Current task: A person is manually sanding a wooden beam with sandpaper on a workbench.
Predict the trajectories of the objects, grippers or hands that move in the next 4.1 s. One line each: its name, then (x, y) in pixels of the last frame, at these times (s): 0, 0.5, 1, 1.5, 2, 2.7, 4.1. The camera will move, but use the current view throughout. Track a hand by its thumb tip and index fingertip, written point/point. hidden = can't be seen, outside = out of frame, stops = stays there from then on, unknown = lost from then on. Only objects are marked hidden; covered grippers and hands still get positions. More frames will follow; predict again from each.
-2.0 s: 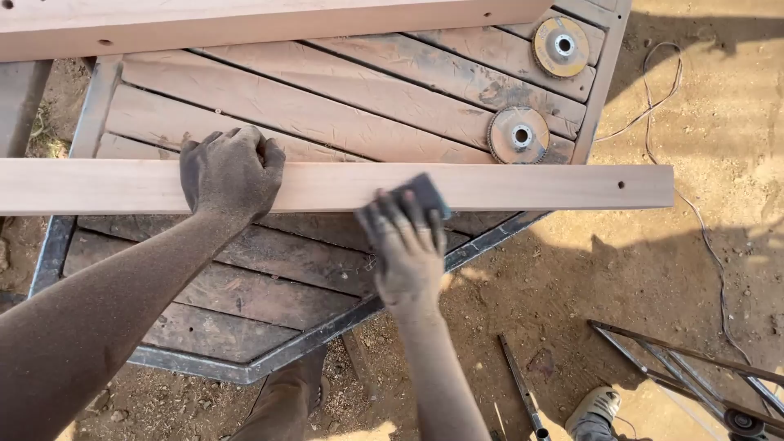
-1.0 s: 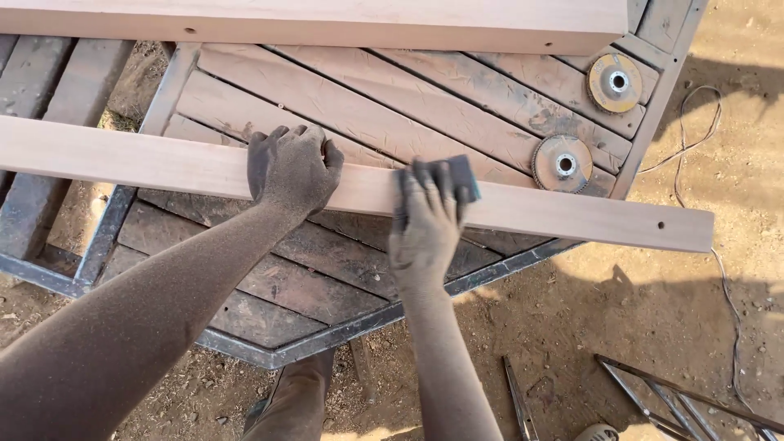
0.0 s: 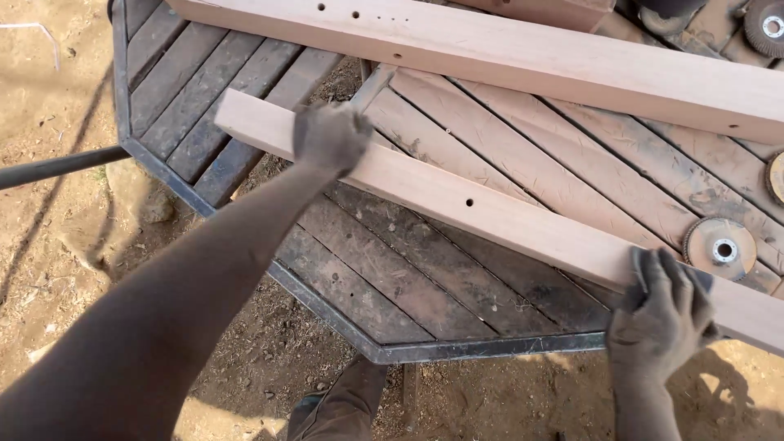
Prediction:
narrow pale wooden beam with drilled holes: (508, 224) (507, 217) (505, 222) (505, 222) (506, 223) (505, 218) (483, 213)
dark folded sandpaper with blue backing: (673, 279) (375, 185) (516, 260) (572, 283) (523, 242) (544, 222) (370, 146)
left hand: (371, 118)/(355, 139) (333, 111)/(323, 124) (338, 106)/(330, 127) (332, 107)/(323, 124) (333, 108)/(329, 124) (332, 109)/(324, 119) (337, 118)/(334, 118)
right hand: (634, 271)/(653, 250) (337, 194)/(351, 165) (483, 241)/(501, 229) (541, 276)/(561, 253) (494, 239)/(508, 212) (517, 233)/(523, 191) (327, 131)/(342, 121)

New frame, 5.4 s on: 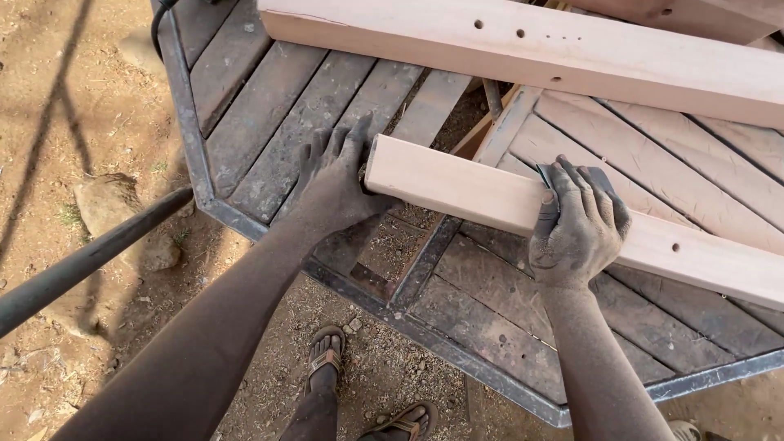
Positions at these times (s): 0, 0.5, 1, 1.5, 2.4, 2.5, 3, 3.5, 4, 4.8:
narrow pale wooden beam with drilled holes: (680, 255) (675, 248) (691, 251) (696, 252) (697, 250) (698, 248) (691, 246) (689, 241) (687, 252) (684, 275)
dark folded sandpaper with blue backing: (581, 191) (583, 221) (587, 213) (434, 187) (594, 257) (494, 222) (564, 245) (578, 252) (582, 256) (560, 254)
left hand: (392, 209)/(366, 119) (397, 204)/(378, 138) (397, 199)/(379, 131) (390, 200)/(378, 134) (402, 198)/(378, 133) (404, 200)/(378, 134) (400, 199)/(378, 135) (402, 199)/(380, 134) (401, 200)/(379, 135) (398, 202)/(379, 143)
right hand: (543, 191)/(550, 167) (544, 223)/(559, 198) (543, 227)/(554, 197) (384, 202)/(401, 171) (548, 254)/(570, 231) (445, 235)/(459, 208) (525, 249)/(539, 225) (510, 247)/(561, 226) (530, 247)/(557, 228) (520, 245)/(524, 224)

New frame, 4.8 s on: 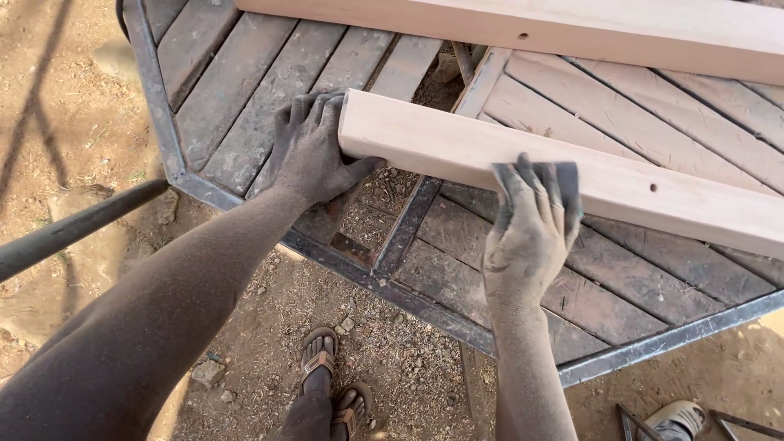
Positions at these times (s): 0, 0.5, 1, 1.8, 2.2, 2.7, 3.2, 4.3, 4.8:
narrow pale wooden beam with drilled holes: (668, 201) (660, 195) (659, 192) (658, 190) (660, 179) (662, 183) (662, 186) (642, 184) (638, 188)
dark folded sandpaper with blue backing: (541, 190) (520, 188) (553, 198) (573, 197) (623, 189) (437, 124) (498, 143) (440, 141) (406, 119)
right hand: (500, 186)/(502, 164) (477, 193)/(477, 169) (509, 192)/(513, 171) (535, 202)/(539, 177) (580, 182)/(602, 163) (392, 140)/(404, 112) (442, 139)/(466, 111) (391, 151)/(409, 123) (360, 131)/(368, 103)

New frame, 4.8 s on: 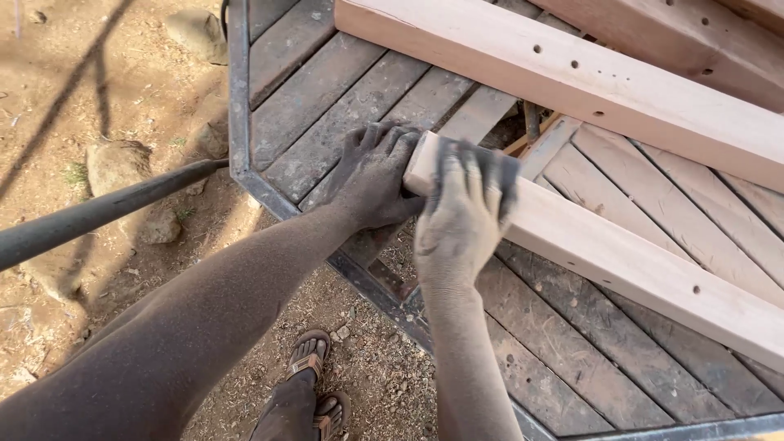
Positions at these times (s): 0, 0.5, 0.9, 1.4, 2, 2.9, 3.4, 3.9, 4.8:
narrow pale wooden beam with drilled holes: (698, 300) (684, 284) (683, 269) (660, 247) (659, 238) (613, 227) (612, 229) (597, 219) (620, 221)
dark folded sandpaper with blue backing: (479, 173) (551, 228) (476, 196) (491, 210) (491, 203) (477, 176) (502, 182) (496, 166) (479, 163)
left hand: (430, 204)/(421, 142) (433, 200)/(415, 135) (426, 200)/(413, 132) (435, 194)/(413, 126) (429, 195)/(415, 125) (426, 183)/(414, 131) (438, 195)/(418, 122) (435, 189)/(416, 126) (425, 172)/(415, 128)
right hand: (431, 173)/(445, 148) (495, 215)/(535, 189) (431, 199)/(444, 171) (446, 207)/(465, 178) (434, 196)/(453, 164) (425, 168)/(451, 142) (454, 171)/(478, 148) (454, 159)/(466, 136) (431, 145)/(446, 133)

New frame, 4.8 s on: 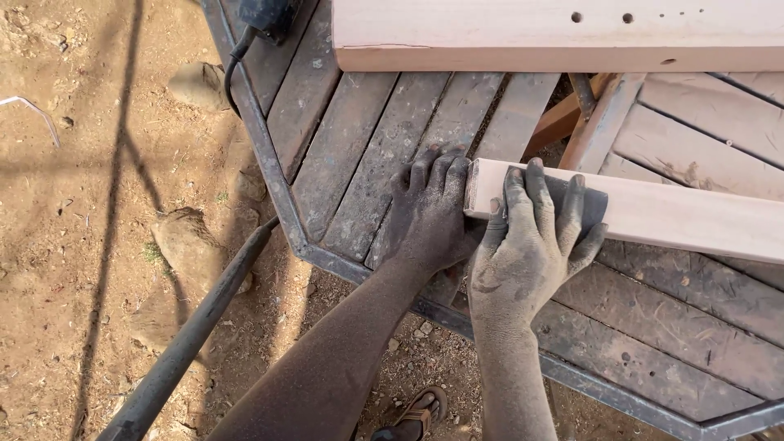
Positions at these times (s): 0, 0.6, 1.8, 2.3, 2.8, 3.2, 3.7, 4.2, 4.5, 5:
narrow pale wooden beam with drilled holes: (757, 229) (767, 226) outside outside outside outside outside outside outside outside
dark folded sandpaper with blue backing: (560, 203) (559, 198) (588, 215) outside (724, 241) outside outside outside outside outside
left hand: (492, 211)/(467, 164) (487, 219)/(469, 158) (511, 227)/(469, 162) (516, 219)/(475, 161) (512, 227)/(485, 164) (515, 226)/(478, 160) (504, 226)/(463, 157) (495, 229)/(446, 184) (474, 228)/(466, 184) (448, 199)/(430, 185)
right hand: (500, 198)/(510, 174) (502, 185)/(500, 172) (522, 214)/(542, 182) (768, 253)/outside (648, 260)/(665, 224) outside outside outside outside outside

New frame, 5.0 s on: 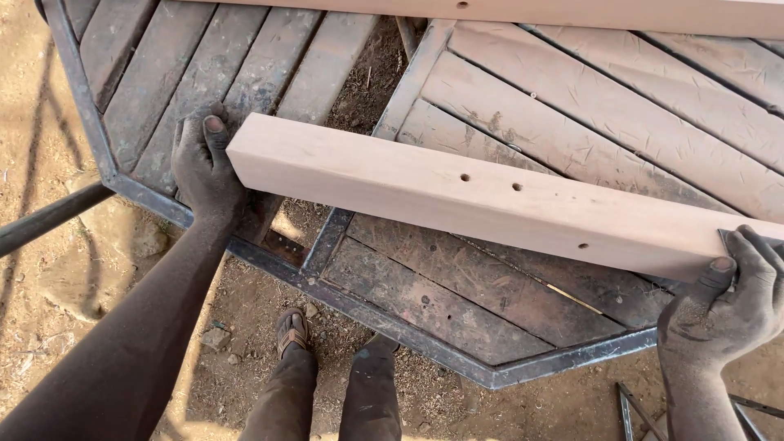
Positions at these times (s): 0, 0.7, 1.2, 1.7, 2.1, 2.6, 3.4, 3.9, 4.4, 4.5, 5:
narrow pale wooden beam with drilled holes: (606, 227) (555, 250) (551, 240) (556, 246) (573, 250) (576, 238) (551, 247) (543, 241) (511, 241) (495, 243) (500, 243)
dark folded sandpaper with blue backing: (750, 254) (718, 285) (263, 178) (427, 243) (589, 258) (330, 202) (603, 241) (324, 192) (300, 183) (331, 191) (284, 171)
left hand: (211, 119)/(221, 113) (233, 152)/(217, 114) (248, 138)/(219, 113) (247, 145)/(218, 114) (256, 139)/(221, 117) (260, 139)/(216, 118) (255, 142)/(221, 122) (259, 150)/(213, 115) (255, 141)/(208, 117) stops
right hand: (732, 258)/(732, 235) (704, 282)/(733, 266) (210, 195)/(223, 161) (373, 235)/(405, 204) (564, 297)/(573, 229) (282, 243)/(282, 204) (570, 224)/(588, 204) (276, 215)/(286, 181) (261, 213)/(263, 178) (298, 217)/(302, 182) (253, 211)/(245, 174)

